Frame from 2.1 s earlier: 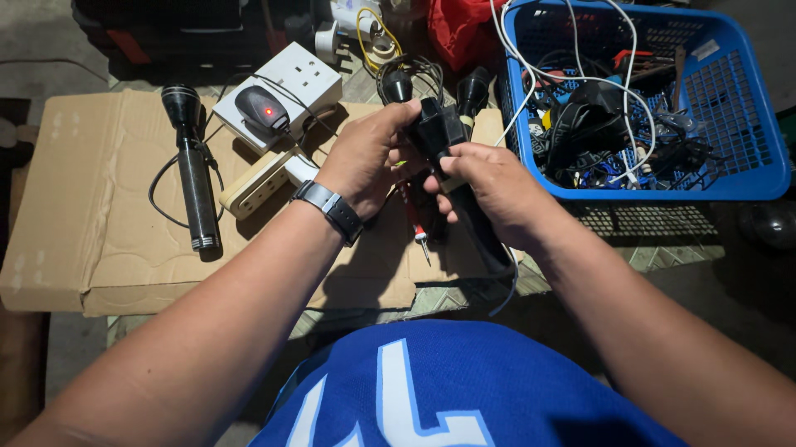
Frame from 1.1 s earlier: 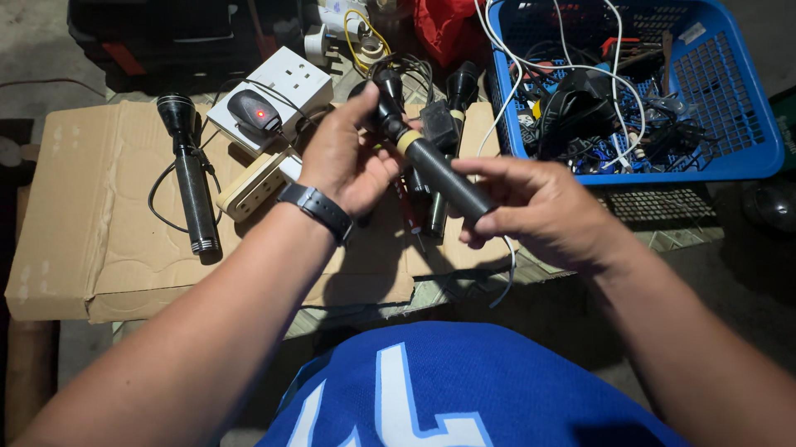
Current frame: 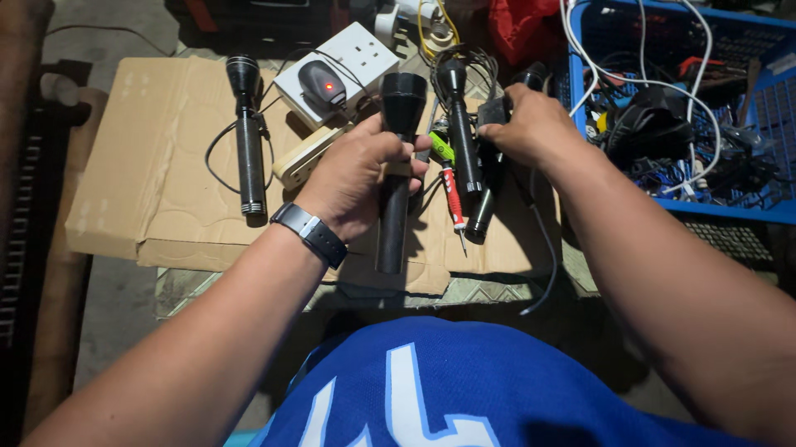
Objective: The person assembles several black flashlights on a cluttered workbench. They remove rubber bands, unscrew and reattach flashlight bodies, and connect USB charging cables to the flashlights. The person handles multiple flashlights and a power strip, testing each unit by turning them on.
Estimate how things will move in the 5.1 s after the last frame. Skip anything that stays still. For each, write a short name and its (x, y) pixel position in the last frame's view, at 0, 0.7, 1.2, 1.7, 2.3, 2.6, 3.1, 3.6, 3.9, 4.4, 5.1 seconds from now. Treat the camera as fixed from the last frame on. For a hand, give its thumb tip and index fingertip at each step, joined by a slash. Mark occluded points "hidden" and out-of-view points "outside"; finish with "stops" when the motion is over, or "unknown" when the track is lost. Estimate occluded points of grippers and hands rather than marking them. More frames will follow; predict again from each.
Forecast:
large black flashlight with yellowish band: (397, 171) (370, 168) (368, 166) (373, 190) (381, 194) (381, 133) (427, 78) (447, 52) (459, 52) (461, 50) (482, 41)
lime green battery: (442, 148) (442, 148) (442, 148) (445, 132) (450, 109) (452, 96) (520, 96) (521, 114) (520, 118) hidden hidden
black flashlight tail cap: hidden hidden hidden hidden hidden hidden (566, 163) (575, 165) (563, 146) (561, 122) (584, 82)
left hand: (403, 148)/(415, 120) (370, 136)/(385, 119) (366, 130)/(377, 126) (376, 152)/(390, 133) (385, 153)/(398, 140) (370, 80)/(401, 94) (413, 43)/(427, 44) (427, 11)/(446, 17) (436, 4)/(451, 10) (440, 15)/(453, 18) outside/(476, 6)
right hand: (483, 133)/(511, 97) (457, 139)/(447, 132) (441, 110)/(430, 86) (442, 138)/(446, 127) (453, 158)/(461, 139) (483, 85)/(483, 83) (557, 112)/(558, 97) (529, 140)/(549, 118) (494, 136)/(542, 122) (584, 121)/(572, 100) (550, 103)/(586, 49)

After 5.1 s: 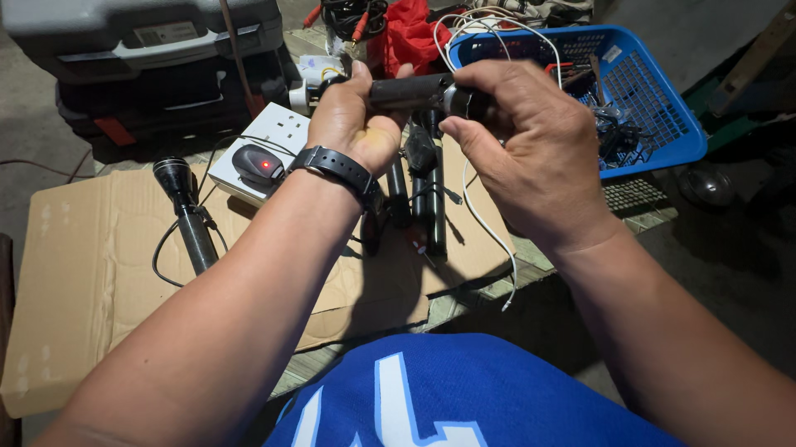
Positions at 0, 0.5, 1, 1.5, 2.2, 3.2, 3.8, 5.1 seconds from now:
large black flashlight with yellowish band: (386, 92) (395, 95) (393, 88) (389, 75) (391, 97) (400, 103) (402, 100) (410, 95)
black flashlight tail cap: (464, 102) (494, 107) (494, 109) (494, 102) (482, 143) (485, 158) (485, 156) hidden
left hand: (356, 62)/(373, 67) (384, 72)/(388, 61) (371, 50)/(389, 59) (365, 38)/(384, 50) (377, 64)/(386, 77) (391, 67)/(395, 83) (395, 58)/(395, 82) (401, 58)/(406, 74)
right hand: (446, 122)/(456, 80) (475, 122)/(492, 85) (470, 121)/(486, 91) (478, 105)/(474, 91) (491, 102)/(476, 128) (466, 162)/(462, 161) (463, 165)/(472, 156) (484, 137)/(469, 164)

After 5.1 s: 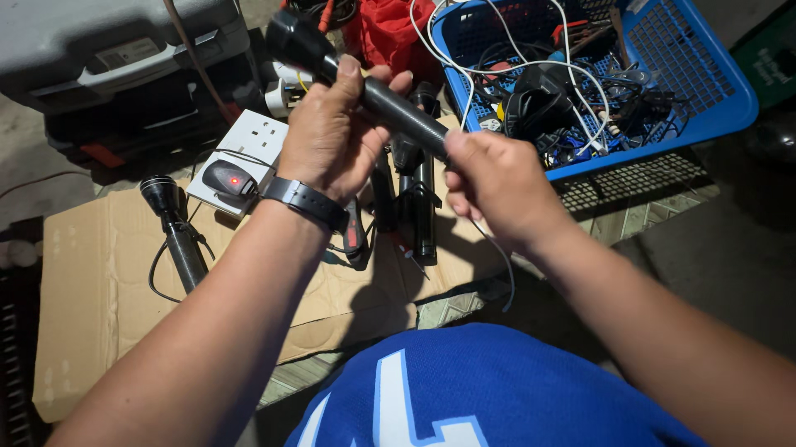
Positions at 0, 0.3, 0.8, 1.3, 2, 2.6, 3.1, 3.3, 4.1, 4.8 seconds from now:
large black flashlight with yellowish band: (367, 94) (354, 83) (347, 80) (349, 99) (351, 97) (358, 114) (370, 110) (384, 120) (352, 133) (321, 144)
left hand: (346, 55)/(361, 70) (333, 43)/(348, 58) (340, 26)/(342, 47) (336, 37)/(341, 58) (342, 35)/(346, 62) (360, 45)/(361, 82) (385, 56)/(382, 83) (370, 78)/(382, 94) (356, 131)/(363, 118) (330, 145)/(323, 139)
right hand: (454, 136)/(446, 165) (431, 153)/(433, 143) (427, 136)/(423, 163) (415, 155)/(430, 177) (392, 172)/(396, 180) (384, 203)/(401, 207) (387, 216)/(391, 221) (391, 203)/(392, 206) (355, 231)/(369, 228) (337, 230)/(339, 206)

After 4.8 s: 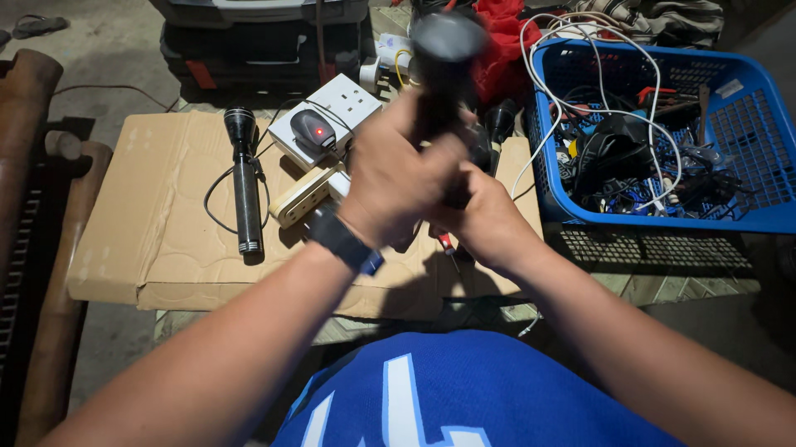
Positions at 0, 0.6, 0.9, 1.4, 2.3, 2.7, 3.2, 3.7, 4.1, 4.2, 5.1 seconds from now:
large black flashlight with yellowish band: (443, 122) (415, 135) (427, 129) (430, 133) (420, 144) (425, 146) (433, 149) (455, 149) (463, 146) (460, 143) (463, 152)
left hand: (466, 124)/(453, 118) (376, 99)/(407, 110) (383, 103)/(431, 114) (398, 119)/(432, 106) (398, 126)/(426, 121) (399, 132)/(427, 127) (407, 126)/(438, 130) (432, 125)/(462, 136) (443, 112)/(463, 128) (438, 106)/(457, 123) (452, 133)/(449, 147)
right hand: (420, 207)/(427, 186) (438, 197)/(437, 169) (447, 202)/(465, 148) (459, 172)/(442, 193) (438, 190)/(438, 215) (448, 186)/(442, 209) (457, 186)/(451, 211) (477, 184)/(471, 208) (481, 201)/(467, 212) (483, 203)/(467, 208) (484, 225)/(474, 209)

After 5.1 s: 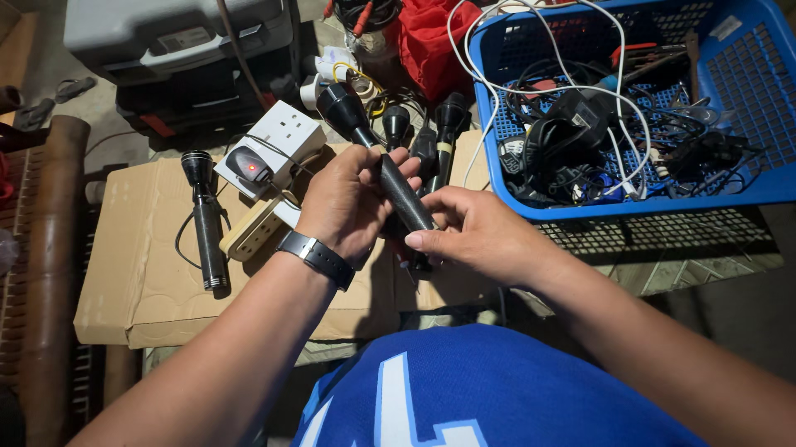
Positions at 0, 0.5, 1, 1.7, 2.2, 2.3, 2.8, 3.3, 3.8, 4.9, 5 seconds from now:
large black flashlight with yellowish band: (383, 168) (398, 163) (411, 165) (391, 173) (394, 166) (397, 162) (423, 144) (472, 121) (461, 138) (462, 144) (460, 146)
black flashlight tail cap: hidden hidden hidden (429, 248) (432, 242) (433, 239) (444, 237) (478, 221) (470, 234) (480, 235) (478, 235)
black power adapter with tangled cord: (699, 154) (699, 154) (699, 154) (672, 162) (661, 166) (668, 161) (682, 149) (673, 150) (665, 150) (714, 75) (705, 82)
long white cable: (603, 89) (603, 89) (603, 89) (603, 89) (603, 89) (603, 89) (575, 93) (568, 76) (566, 85) stops
left hand: (370, 149)/(368, 165) (383, 152)/(401, 150) (395, 152)/(409, 141) (383, 155)/(394, 153) (385, 148)/(396, 148) (388, 145)/(400, 145) (411, 123)/(429, 126) (472, 100)/(483, 100) (458, 118)/(473, 121) (460, 124)/(469, 127) (457, 125)/(467, 128)
right hand: (412, 241)/(412, 221) (425, 240)/(421, 219) (439, 242)/(433, 219) (623, 105)/(620, 101) (670, 120)/(672, 116) (713, 85)/(706, 90) (777, 40)/(766, 43) (591, 101)/(579, 93) (704, 99)/(706, 93) (738, 53)/(744, 51) (727, 59)/(732, 57)

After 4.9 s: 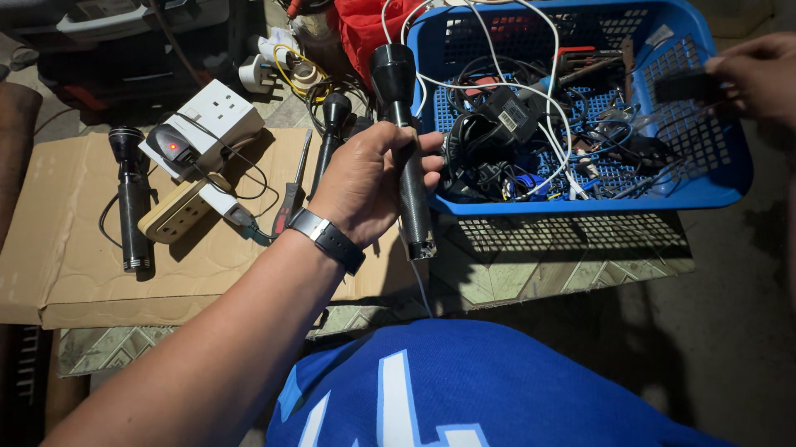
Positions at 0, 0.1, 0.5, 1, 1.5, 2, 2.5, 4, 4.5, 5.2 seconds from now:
large black flashlight with yellowish band: (407, 151) (405, 153) (380, 173) (348, 185) (292, 216) (242, 229) (240, 226) (241, 224) (250, 213) (259, 195)
black flashlight tail cap: (422, 250) (419, 249) (400, 265) (371, 275) (283, 313) (242, 324) (250, 315) (262, 323) (269, 314) hidden
black power adapter with tangled cord: (687, 87) (677, 93) (649, 120) (671, 121) (565, 174) hidden hidden hidden hidden hidden
left hand: (403, 130)/(416, 133) (401, 131)/(414, 134) (375, 154)/(394, 153) (339, 168)/(358, 165) (289, 208)/(309, 196) (237, 234)/(258, 201) (230, 214)/(248, 204) (233, 220)/(249, 199) (242, 215)/(248, 183) (271, 222)/(260, 194)
right hand: (714, 64)/(720, 62) (701, 70)/(707, 68) (668, 100)/(676, 94) (683, 88)/(701, 77) (413, 185)/(416, 165) (384, 190)/(404, 169) (387, 202)/(386, 198) (363, 219)/(363, 205) (366, 218)/(365, 201) (357, 238)/(359, 211)

